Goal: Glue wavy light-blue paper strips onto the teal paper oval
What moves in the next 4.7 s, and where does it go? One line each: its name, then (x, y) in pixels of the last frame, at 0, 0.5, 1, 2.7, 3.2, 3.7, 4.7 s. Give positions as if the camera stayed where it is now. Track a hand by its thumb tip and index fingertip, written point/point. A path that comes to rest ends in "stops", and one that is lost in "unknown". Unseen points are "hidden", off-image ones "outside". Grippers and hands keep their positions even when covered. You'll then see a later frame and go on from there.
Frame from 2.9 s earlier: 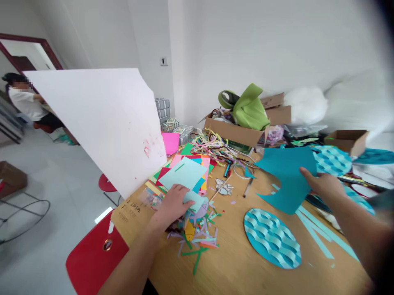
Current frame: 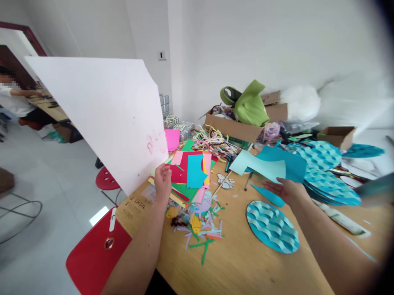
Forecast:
small teal paper offcut: (196, 170) (196, 170) (196, 170) (196, 170) (193, 166) (213, 159) (243, 208)
left hand: (169, 170)/(165, 165) (171, 169)/(165, 163) (218, 210)/(218, 189) (213, 193)/(212, 189) (192, 181)/(194, 184) (186, 163)/(183, 163) (200, 211)/(197, 198)
right hand: (274, 180)/(274, 178) (295, 259)/(286, 245) outside unknown

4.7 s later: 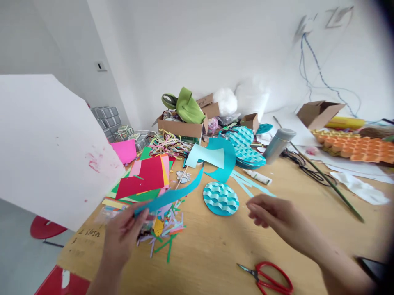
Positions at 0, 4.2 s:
small teal paper offcut: (172, 195) (220, 257)
bunch of white paper animal templates: (183, 176) (195, 184)
left hand: (148, 212)/(146, 201) (195, 183)/(195, 179)

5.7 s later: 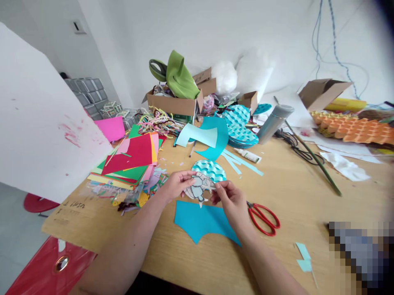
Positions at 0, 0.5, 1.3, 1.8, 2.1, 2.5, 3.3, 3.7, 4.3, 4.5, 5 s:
white paper fish template: (206, 185) (209, 180) (182, 212) (183, 208) (182, 208) (183, 208) (182, 209) stops
bunch of white paper animal templates: (198, 189) (199, 196) (181, 177) (184, 179) stops
left hand: (199, 181)/(199, 174) (203, 187)/(203, 184) (176, 174)/(178, 171) (179, 177)/(182, 174) (177, 175)/(180, 174) (174, 173)/(180, 168) (177, 173)/(182, 170) (177, 173)/(182, 170) (177, 173)/(184, 170) (177, 173)/(184, 170) (187, 190)/(197, 189)
right hand: (216, 183)/(215, 189) (218, 188)/(217, 190) (194, 210)/(197, 211) (198, 206)/(197, 208) (195, 207)/(192, 206) (195, 210)/(189, 207) (194, 210)/(189, 207) (194, 210)/(189, 207) (214, 189)/(211, 187) (215, 188)/(212, 186) (220, 183)/(218, 180)

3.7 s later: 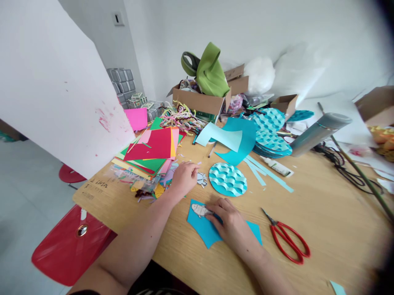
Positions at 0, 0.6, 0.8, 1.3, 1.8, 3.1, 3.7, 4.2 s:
small teal paper offcut: (209, 229) (209, 229) (209, 229) (209, 229) hidden (215, 233) (221, 228) (223, 224)
white paper fish template: (200, 210) (205, 214) (205, 214) (205, 214) hidden (203, 215) (205, 226) (203, 227)
gray pen: (212, 150) (212, 150) (212, 150) (212, 150) (212, 150) (226, 209) (219, 225) (221, 227)
left hand: (195, 171)/(200, 169) (195, 172)/(202, 170) (195, 171)/(203, 170) (206, 191)/(217, 192) unknown
right hand: (209, 213)/(203, 209) (236, 196)/(232, 193) (238, 196)/(234, 192) (245, 191)/(241, 187) (221, 151)/(220, 157) (223, 224)/(209, 218) (219, 238)/(203, 226) (220, 240)/(204, 228)

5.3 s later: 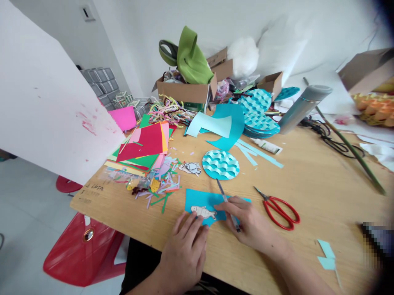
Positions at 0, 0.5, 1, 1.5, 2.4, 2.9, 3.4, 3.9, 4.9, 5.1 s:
gray pen: (228, 205) (223, 212) (223, 210) (227, 208) (223, 209) (224, 208) (238, 192) (209, 191) (201, 195) (202, 195)
left hand: (204, 244)/(209, 227) (202, 242)/(209, 228) (203, 242)/(210, 228) (204, 244)/(211, 228) (205, 244)/(210, 225) (215, 239)/(212, 219) (216, 241)/(211, 218) (218, 244)/(210, 218) (218, 242)/(211, 220) (217, 241)/(211, 220)
right hand: (225, 214)/(215, 211) (218, 220)/(205, 216) (221, 217)/(207, 215) (222, 216)/(211, 213) (219, 219)/(210, 218) (220, 217)/(211, 216) (240, 187)/(226, 190) (200, 192)/(202, 195) (194, 198)/(195, 204) (194, 198)/(195, 203)

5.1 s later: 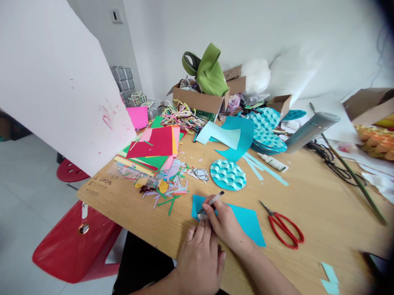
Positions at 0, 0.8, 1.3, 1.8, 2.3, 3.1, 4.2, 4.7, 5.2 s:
gray pen: (212, 202) (214, 200) (218, 203) (225, 202) (223, 201) (226, 199) (234, 208) (236, 209) (236, 212)
left hand: (222, 250)/(217, 228) (222, 249)/(217, 225) (221, 247)/(218, 225) (222, 247)/(218, 225) (222, 246)/(219, 226) (221, 245)/(217, 224) (221, 245)/(217, 224) (218, 244)/(217, 224) (222, 244)/(218, 225)
right hand: (205, 204)/(204, 209) (207, 201)/(207, 207) (211, 202)/(210, 209) (217, 202)/(217, 210) (214, 205)/(213, 209) (217, 203)/(218, 211) (222, 205)/(220, 213) (222, 206)/(220, 213) (223, 208)/(221, 215)

